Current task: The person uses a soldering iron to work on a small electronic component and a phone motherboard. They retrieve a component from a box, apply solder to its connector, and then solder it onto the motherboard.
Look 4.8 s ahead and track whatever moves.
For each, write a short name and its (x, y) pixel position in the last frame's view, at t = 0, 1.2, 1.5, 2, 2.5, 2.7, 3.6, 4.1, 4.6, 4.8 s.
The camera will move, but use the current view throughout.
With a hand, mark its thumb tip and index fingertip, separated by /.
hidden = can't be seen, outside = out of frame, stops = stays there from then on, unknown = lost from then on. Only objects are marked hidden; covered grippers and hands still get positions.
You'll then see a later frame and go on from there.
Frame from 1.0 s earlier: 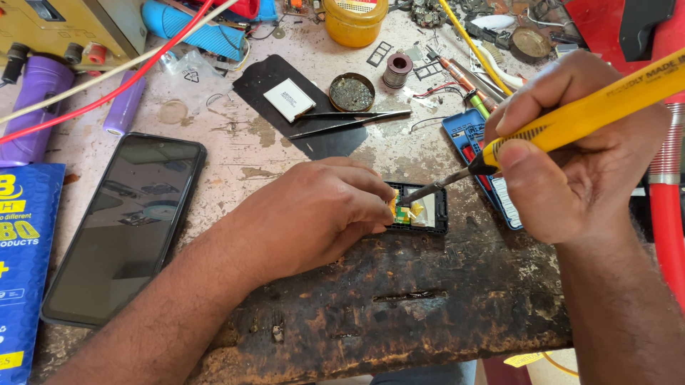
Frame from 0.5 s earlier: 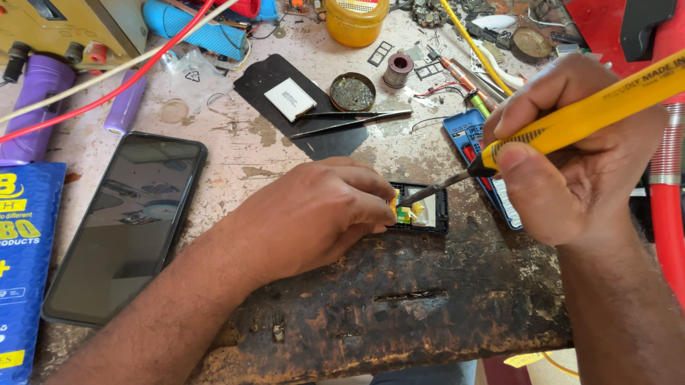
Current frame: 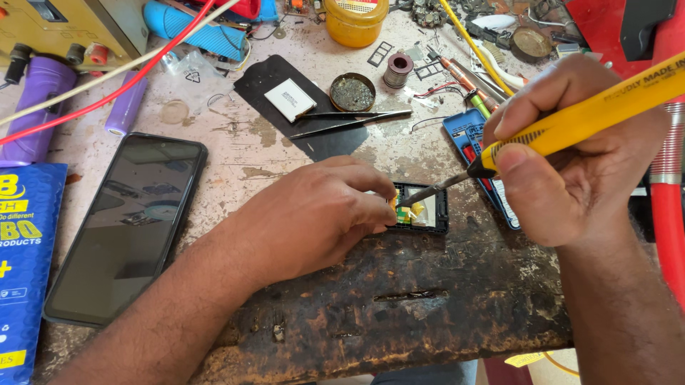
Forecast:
left hand: (378, 231)/(393, 220) (377, 232)/(393, 223) (376, 231)/(392, 222) (378, 231)/(391, 223) (378, 232)/(392, 223) (379, 231)/(393, 222) (377, 232)/(393, 224) (379, 232)/(393, 223) (382, 232)/(384, 218) (383, 233)/(376, 216)

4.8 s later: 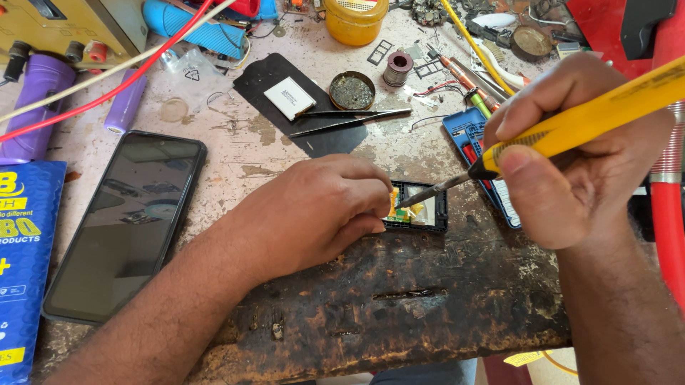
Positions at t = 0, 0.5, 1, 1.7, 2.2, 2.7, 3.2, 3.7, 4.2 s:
left hand: (381, 229)/(374, 212) (376, 225)/(390, 167) (378, 226)/(396, 163) (377, 229)/(391, 164) (379, 240)/(391, 174) (383, 213)/(385, 163) (379, 202)/(381, 173) stops

